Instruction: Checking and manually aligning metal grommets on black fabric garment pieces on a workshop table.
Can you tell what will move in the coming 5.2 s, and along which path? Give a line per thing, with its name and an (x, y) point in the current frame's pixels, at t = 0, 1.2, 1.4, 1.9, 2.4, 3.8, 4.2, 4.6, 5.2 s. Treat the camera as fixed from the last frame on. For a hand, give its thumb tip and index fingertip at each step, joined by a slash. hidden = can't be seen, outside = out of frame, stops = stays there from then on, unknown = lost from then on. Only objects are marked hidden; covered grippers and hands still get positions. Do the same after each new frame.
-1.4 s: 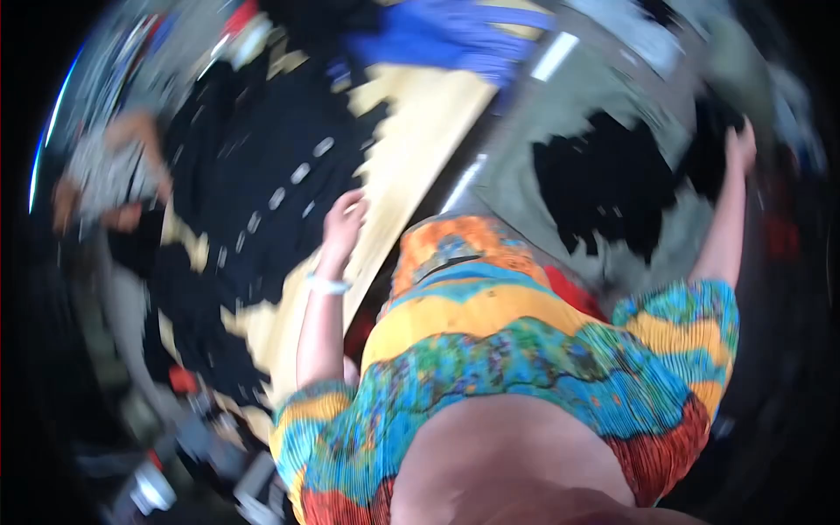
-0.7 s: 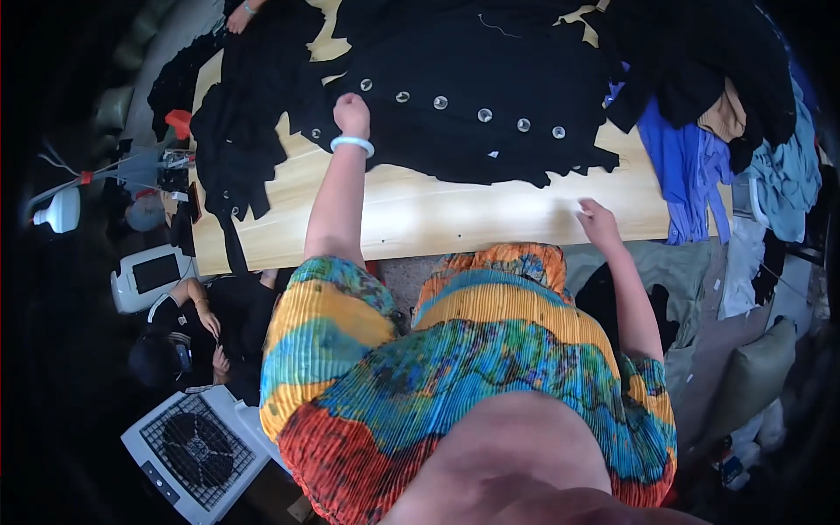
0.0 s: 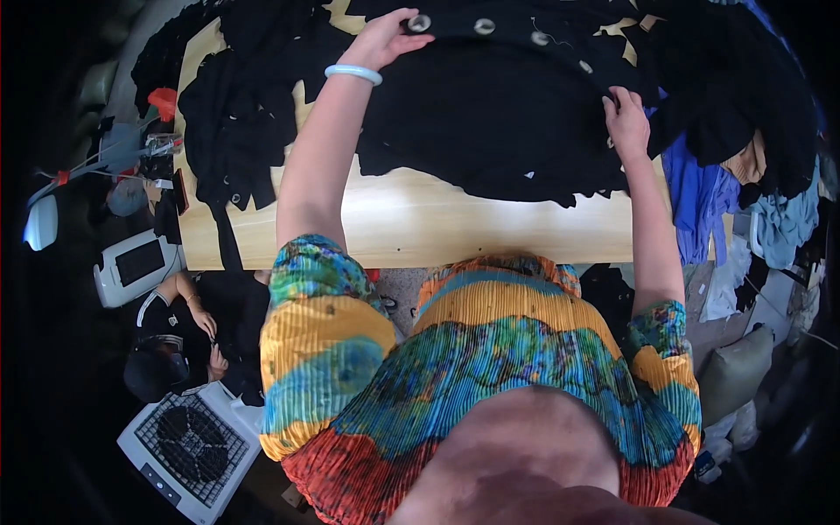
black buttoned garment: (499, 85) (509, 109) (531, 129) (544, 154) (534, 153) (530, 163) (555, 153) (542, 138) (507, 146)
left hand: (415, 11)/(421, 18) (429, 67)/(438, 77) (455, 107)/(458, 112) (499, 118)/(485, 134) (498, 145)/(491, 131) (475, 142)/(478, 127) (455, 104)/(457, 116) (357, 56)/(373, 53) (343, 86)/(353, 84)
right hand: (604, 98)/(611, 89) (458, 269)/(452, 257) (479, 186)/(475, 174) (513, 136)/(518, 120) (507, 133)/(504, 131) (496, 136)/(488, 135) (471, 125)/(468, 124) (565, 212)/(571, 202) (574, 148)/(589, 155)

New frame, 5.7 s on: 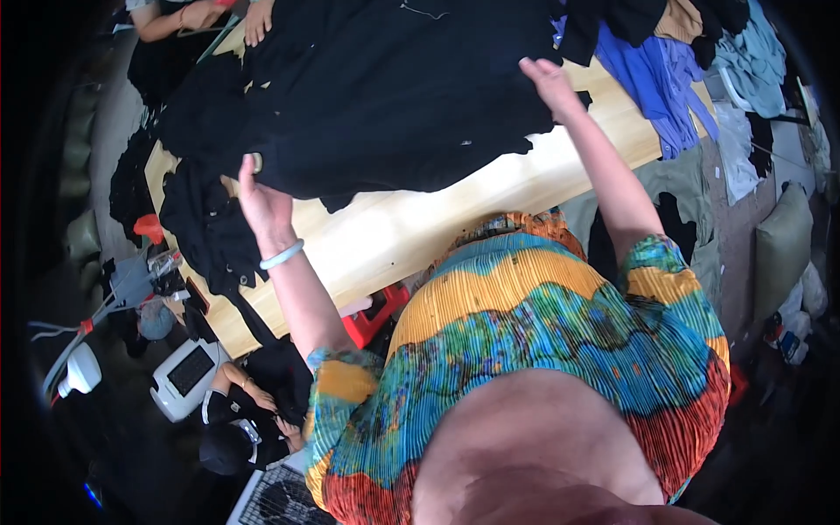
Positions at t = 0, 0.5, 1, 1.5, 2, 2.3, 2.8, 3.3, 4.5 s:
black buttoned garment: (400, 125) (411, 187) (455, 160) (470, 159) (474, 156) (475, 155) (472, 154) (471, 155) (474, 162)
left hand: (246, 157)/(256, 147) (222, 294)/(224, 267) (370, 182)/(369, 189) (408, 152)/(389, 139) (423, 161)/(409, 141) (413, 141)/(406, 134) (416, 146)/(410, 142) (420, 147)/(412, 141) (420, 161)/(413, 142)
right hand: (522, 59)/(523, 69) (739, 6)/outside (447, 117)/(445, 106) (436, 167)/(433, 160) (448, 159)/(443, 158) (445, 155)/(438, 154) (436, 159)/(430, 152) (437, 154)/(438, 144) (456, 159)/(457, 144)

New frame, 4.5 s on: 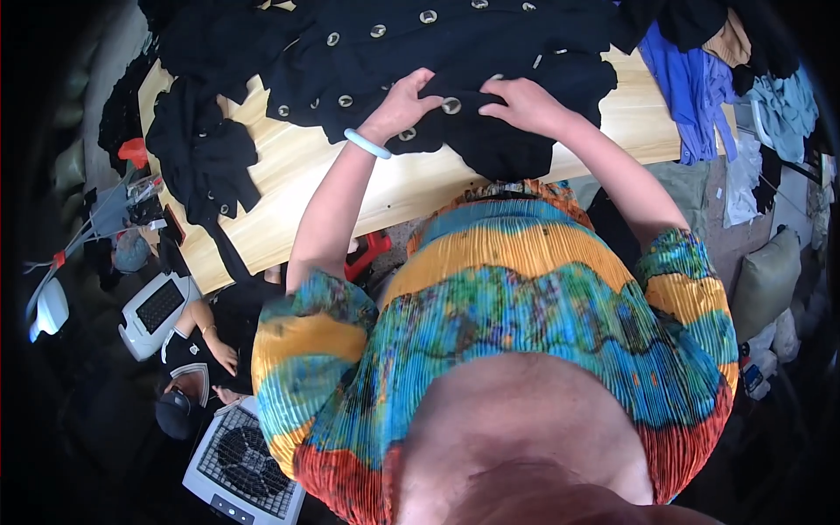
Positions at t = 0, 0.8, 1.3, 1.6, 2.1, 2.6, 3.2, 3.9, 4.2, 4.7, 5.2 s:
black buttoned garment: (501, 115) (512, 117) (513, 118) (514, 119) (513, 124) (513, 111) (482, 107) (491, 107) stops
left hand: (445, 102)/(441, 82) (493, 79)/(482, 67) (497, 95)/(489, 82) (490, 86)/(486, 78) (491, 92)/(487, 72) (492, 95)/(476, 78) (448, 73)/(439, 74) (467, 61)/(464, 60) (469, 65)/(459, 55) (469, 72)/(463, 54) (465, 74)/(469, 59)
right hand: (485, 108)/(488, 94) (508, 97)/(508, 83) (508, 94)/(513, 90) (515, 88)/(512, 81) (506, 97)/(501, 92) (549, 47)/(554, 43) (485, 87)/(479, 72) (485, 78)/(483, 67) (487, 73)/(487, 66) (490, 72)/(487, 68) (481, 72)/(479, 69)

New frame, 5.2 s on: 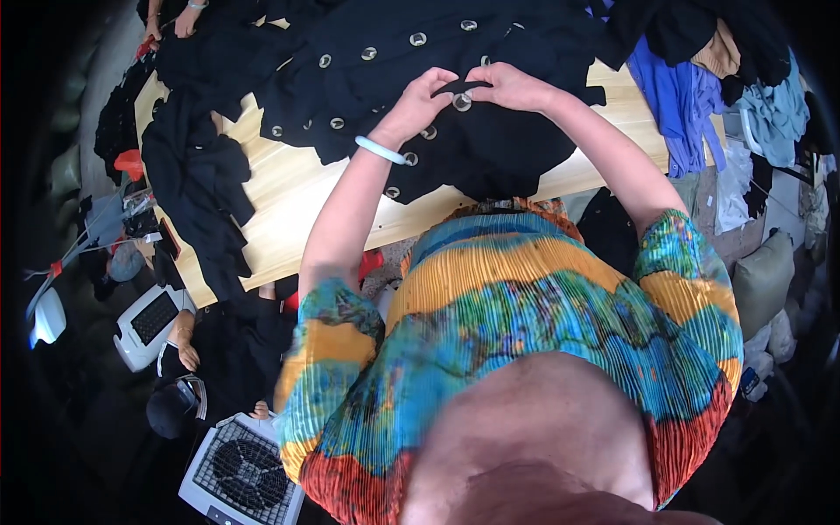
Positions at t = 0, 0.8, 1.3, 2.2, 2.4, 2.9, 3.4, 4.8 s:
black buttoned garment: (479, 131) (497, 117) (499, 117) (505, 119) (503, 120) (515, 113) (529, 98) (525, 126)
left hand: (453, 96)/(456, 81) (484, 54)/(474, 50) (494, 69)/(487, 47) (486, 64)/(494, 47) (493, 71)/(499, 56) (522, 50)/(494, 34) (526, 30)/(521, 38) (531, 62)/(542, 45)
right hand: (468, 94)/(466, 90) (506, 71)/(499, 65) (502, 69)/(507, 62) (516, 68)/(505, 62) (508, 72)/(504, 73) (532, 75)/(534, 70) (546, 51)/(536, 41) (553, 68)/(547, 60)

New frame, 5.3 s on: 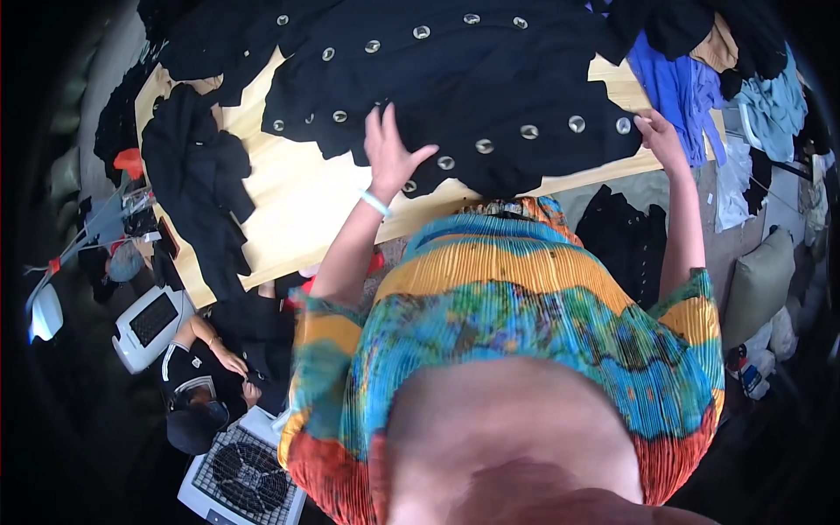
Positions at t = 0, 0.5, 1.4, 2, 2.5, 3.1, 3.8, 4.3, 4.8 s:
black buttoned garment: (512, 138) (576, 178) (693, 315) (630, 268) (594, 219) stops
black buttoned garment: (413, 52) (413, 52) (413, 52) (413, 52) (427, 46) (403, 41) (409, 79) (418, 68) (419, 55)
left hand: (435, 149)/(395, 106) (422, 185)/(413, 164) (592, 209)/(599, 195) (375, 75)/(367, 77) (337, 37)/(346, 42) (399, 86)/(405, 76) (405, 156)/(403, 145) (381, 79)/(386, 94) (399, 90)/(392, 99)
right hand: (633, 115)/(630, 109) (503, 183)/(499, 160) (733, 376)/(730, 377) (660, 243)/(664, 239) (505, 106)/(502, 92) (464, 132)/(453, 115) (415, 80)/(386, 67) (438, 131)/(441, 123) (425, 140)/(414, 133)

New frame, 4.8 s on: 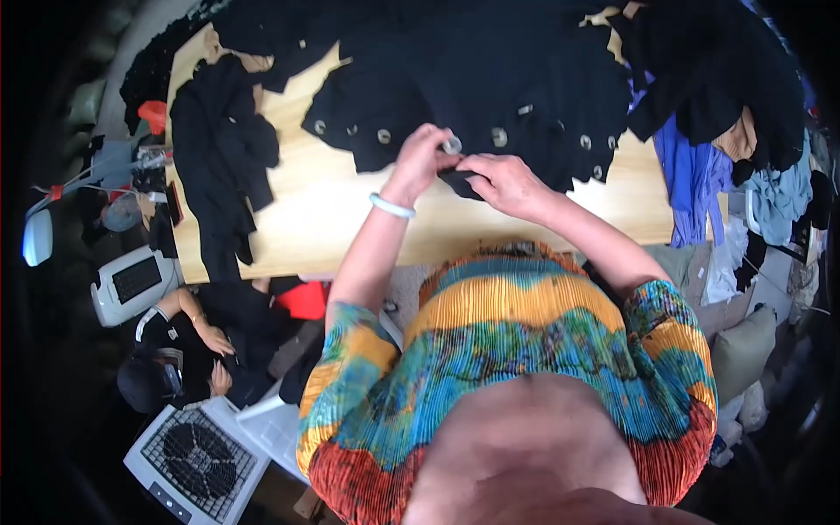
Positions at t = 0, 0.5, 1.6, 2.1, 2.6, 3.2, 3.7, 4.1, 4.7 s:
black buttoned garment: (492, 112) (483, 96) (485, 102) (492, 112) (489, 114) (505, 120) (516, 130) (504, 121) (525, 151)
left hand: (448, 130)/(441, 136) (479, 120)/(479, 127) (479, 149)/(472, 150) (465, 151)/(460, 143) (462, 159)/(460, 150) (402, 110)/(408, 103) (384, 117)/(396, 104) (368, 111)/(384, 96) (401, 178)/(397, 169)
right hand: (469, 184)/(461, 176) (495, 128)/(495, 114) (492, 144)/(489, 140) (485, 148)/(484, 141) (487, 150)/(493, 155) (485, 174)/(491, 165) (602, 238)/(603, 220) (573, 155)/(580, 133) (676, 111)/(674, 84)

